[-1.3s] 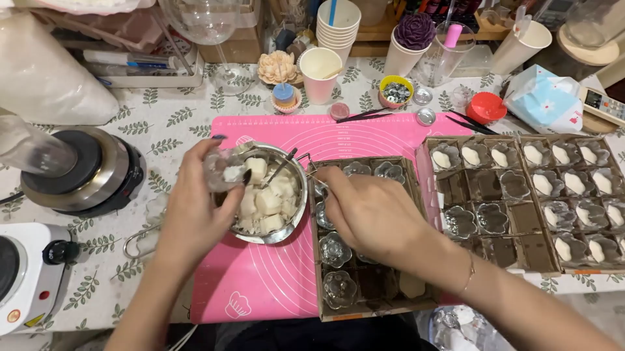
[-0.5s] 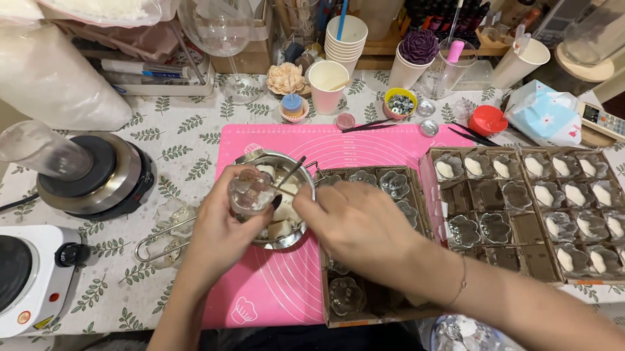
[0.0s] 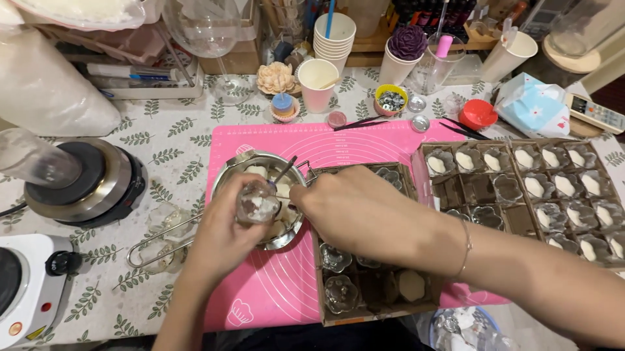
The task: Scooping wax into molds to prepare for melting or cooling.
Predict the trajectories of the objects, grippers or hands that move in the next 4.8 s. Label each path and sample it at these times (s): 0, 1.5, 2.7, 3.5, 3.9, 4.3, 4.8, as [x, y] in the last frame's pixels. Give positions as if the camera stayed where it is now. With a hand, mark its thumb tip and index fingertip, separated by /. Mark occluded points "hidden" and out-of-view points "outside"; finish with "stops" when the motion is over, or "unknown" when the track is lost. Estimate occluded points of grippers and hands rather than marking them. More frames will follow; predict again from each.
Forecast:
small gold spoon: [283, 198] [279, 198] [265, 206] [264, 213] [261, 209] [268, 214] [273, 201]
flower-shaped glass cup: [258, 204] [246, 202] [242, 211] [238, 207] [242, 201] stops
left hand: [264, 220]/[260, 183] [268, 211]/[255, 194] [254, 217]/[241, 189] [256, 201]/[224, 186] [253, 192]/[223, 188] [263, 196]/[231, 183] [262, 206]/[233, 164]
right hand: [322, 212]/[318, 205] [317, 221]/[294, 197] [285, 224]/[285, 211] [294, 246]/[285, 222] [285, 249]/[284, 223] [283, 250]/[280, 232] [300, 225]/[295, 205]

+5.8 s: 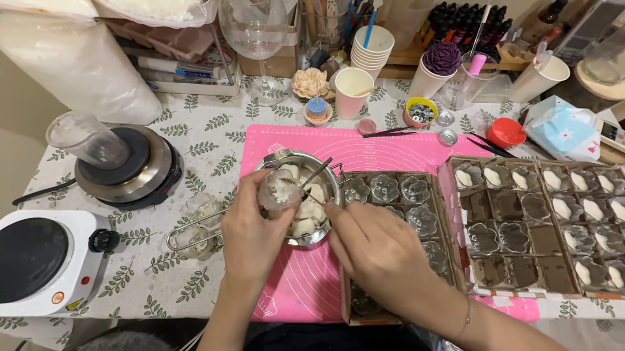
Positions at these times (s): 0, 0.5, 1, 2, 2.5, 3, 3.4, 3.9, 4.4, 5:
small gold spoon: [313, 197] [316, 195] [311, 197] [309, 209] [314, 192] [306, 189] [304, 189] [303, 202] [303, 209] [308, 207]
flower-shaped glass cup: [279, 192] [285, 193] [283, 194] [284, 197] [281, 194] [288, 191] [281, 193] [277, 197] [266, 194] [284, 202]
left hand: [294, 201]/[266, 173] [296, 202]/[270, 166] [301, 202]/[273, 171] [294, 190]/[274, 180] [304, 183]/[279, 167] [302, 210]/[288, 162] [298, 205]/[277, 170] [294, 191]/[271, 178] [298, 190]/[253, 167] [302, 188]/[271, 179]
right hand: [331, 229]/[330, 207] [331, 228]/[326, 201] [337, 222]/[331, 202] [330, 246]/[321, 215] [339, 213]/[333, 197] [328, 225]/[321, 197] [328, 220]/[322, 195] [321, 234]/[316, 210] [325, 240]/[319, 214] [329, 247]/[323, 220]

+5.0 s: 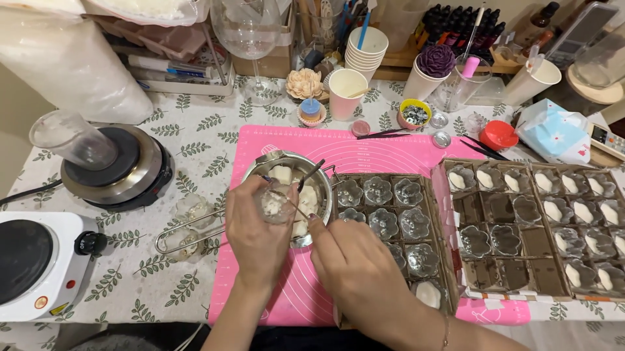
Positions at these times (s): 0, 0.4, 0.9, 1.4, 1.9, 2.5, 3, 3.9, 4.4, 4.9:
small gold spoon: [298, 210] [306, 199] [306, 202] [309, 207] [307, 203] [300, 213] [290, 206] [299, 201] [345, 230] [438, 234]
flower-shaped glass cup: [274, 204] [271, 196] [278, 185] [273, 193] [265, 194] [251, 190] [253, 193] [279, 193] [240, 180] [396, 296]
left hand: [293, 190]/[262, 181] [292, 201]/[260, 168] [258, 199]/[285, 172] [256, 210]/[276, 176] [249, 203]/[270, 176] [256, 199]/[257, 171] [259, 209]/[258, 170] [270, 200]/[283, 174] [259, 197]/[237, 157] [399, 315]/[397, 262]
right hand: [319, 250]/[313, 222] [329, 224]/[320, 202] [330, 219]/[323, 203] [331, 229]/[326, 211] [328, 225]/[321, 206] [320, 233]/[319, 219] [315, 231]/[310, 213] [320, 223]/[317, 206] [360, 246]/[353, 231] [462, 268]/[455, 251]

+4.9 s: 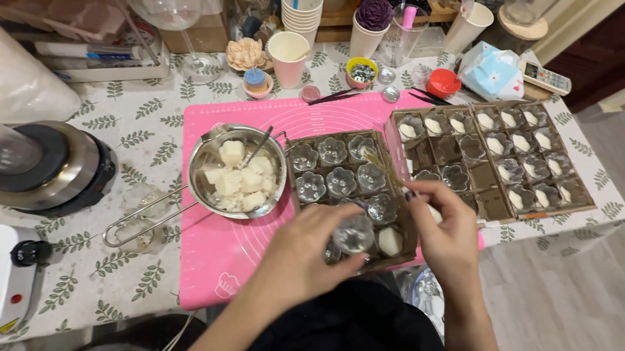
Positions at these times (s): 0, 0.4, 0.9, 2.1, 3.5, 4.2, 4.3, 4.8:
small gold spoon: [391, 174] [416, 189] [460, 198] [306, 156] [226, 137] [241, 118] [245, 120] [268, 138]
flower-shaped glass cup: [353, 234] [360, 252] hidden [359, 245] stops
flower-shaped glass cup: [390, 241] [390, 241] [390, 241] [214, 169] [217, 159] [217, 138] [213, 135] [198, 151]
left hand: [357, 251]/[351, 203] [374, 266]/[378, 220] [389, 259]/[414, 206] [231, 184]/[199, 138] [234, 165]/[213, 140] [241, 156]/[218, 126] [235, 153]/[212, 123] [222, 167]/[198, 135]
right hand: [414, 201]/[407, 187] [441, 218]/[433, 203] [482, 227]/[477, 211] [333, 183]/[325, 166] [254, 141]/[258, 142] [264, 122]/[260, 124] [267, 119]/[263, 121] [292, 147]/[286, 140]

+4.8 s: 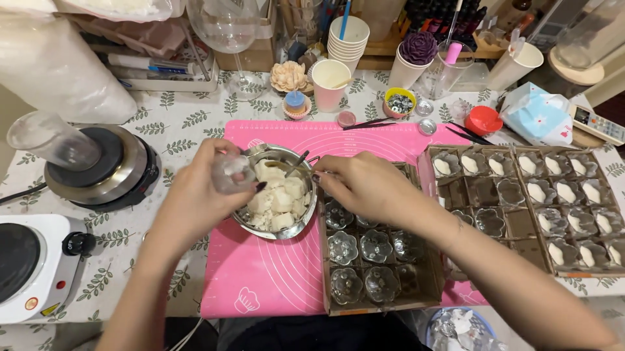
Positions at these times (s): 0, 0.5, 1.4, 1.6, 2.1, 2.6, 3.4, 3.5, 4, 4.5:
small gold spoon: [299, 169] [283, 174] [278, 184] [275, 189] [277, 181] [281, 186] [277, 188] [277, 197] stops
flower-shaped glass cup: [232, 174] [239, 180] [245, 181] [246, 182] [246, 183] [251, 185] [247, 187] [247, 187] [251, 189] [253, 195]
left hand: [253, 192]/[235, 160] [268, 185]/[245, 161] [268, 188]/[247, 159] [268, 189]/[248, 159] [270, 193]/[247, 160] [268, 191]/[252, 165] [272, 198]/[254, 169] [272, 197]/[254, 169] [274, 197]/[255, 170] [276, 203]/[258, 176]
right hand: [322, 180]/[316, 172] [312, 211]/[303, 180] [300, 215]/[292, 189] [294, 215]/[297, 206] [305, 210]/[295, 181] [306, 216]/[295, 188] [302, 216]/[293, 189] [303, 220]/[290, 197] stops

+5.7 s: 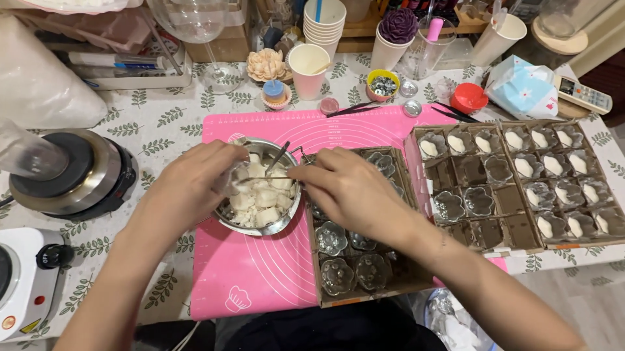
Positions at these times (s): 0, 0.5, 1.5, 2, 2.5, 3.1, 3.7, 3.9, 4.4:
small gold spoon: [270, 178] [310, 173] [462, 168] [464, 209] [425, 203] [437, 209] [438, 231] [450, 234] [485, 245]
flower-shaped glass cup: [232, 177] [203, 167] [366, 244] [410, 261] stops
left hand: [227, 177]/[242, 155] [193, 173]/[208, 147] [372, 266]/[366, 222] [416, 291]/[417, 243] [359, 239]/[354, 230] [398, 272]/[405, 255] [400, 257]/[406, 237] [403, 254]/[407, 227] [395, 238]/[401, 216]
right hand: [310, 188]/[295, 172] [338, 193]/[322, 173] [472, 203]/[461, 191] [476, 237]/[467, 224] [444, 239]/[435, 225] [453, 245]/[444, 231] [458, 266]/[444, 257] [468, 269]/[454, 260] [492, 275]/[480, 263]

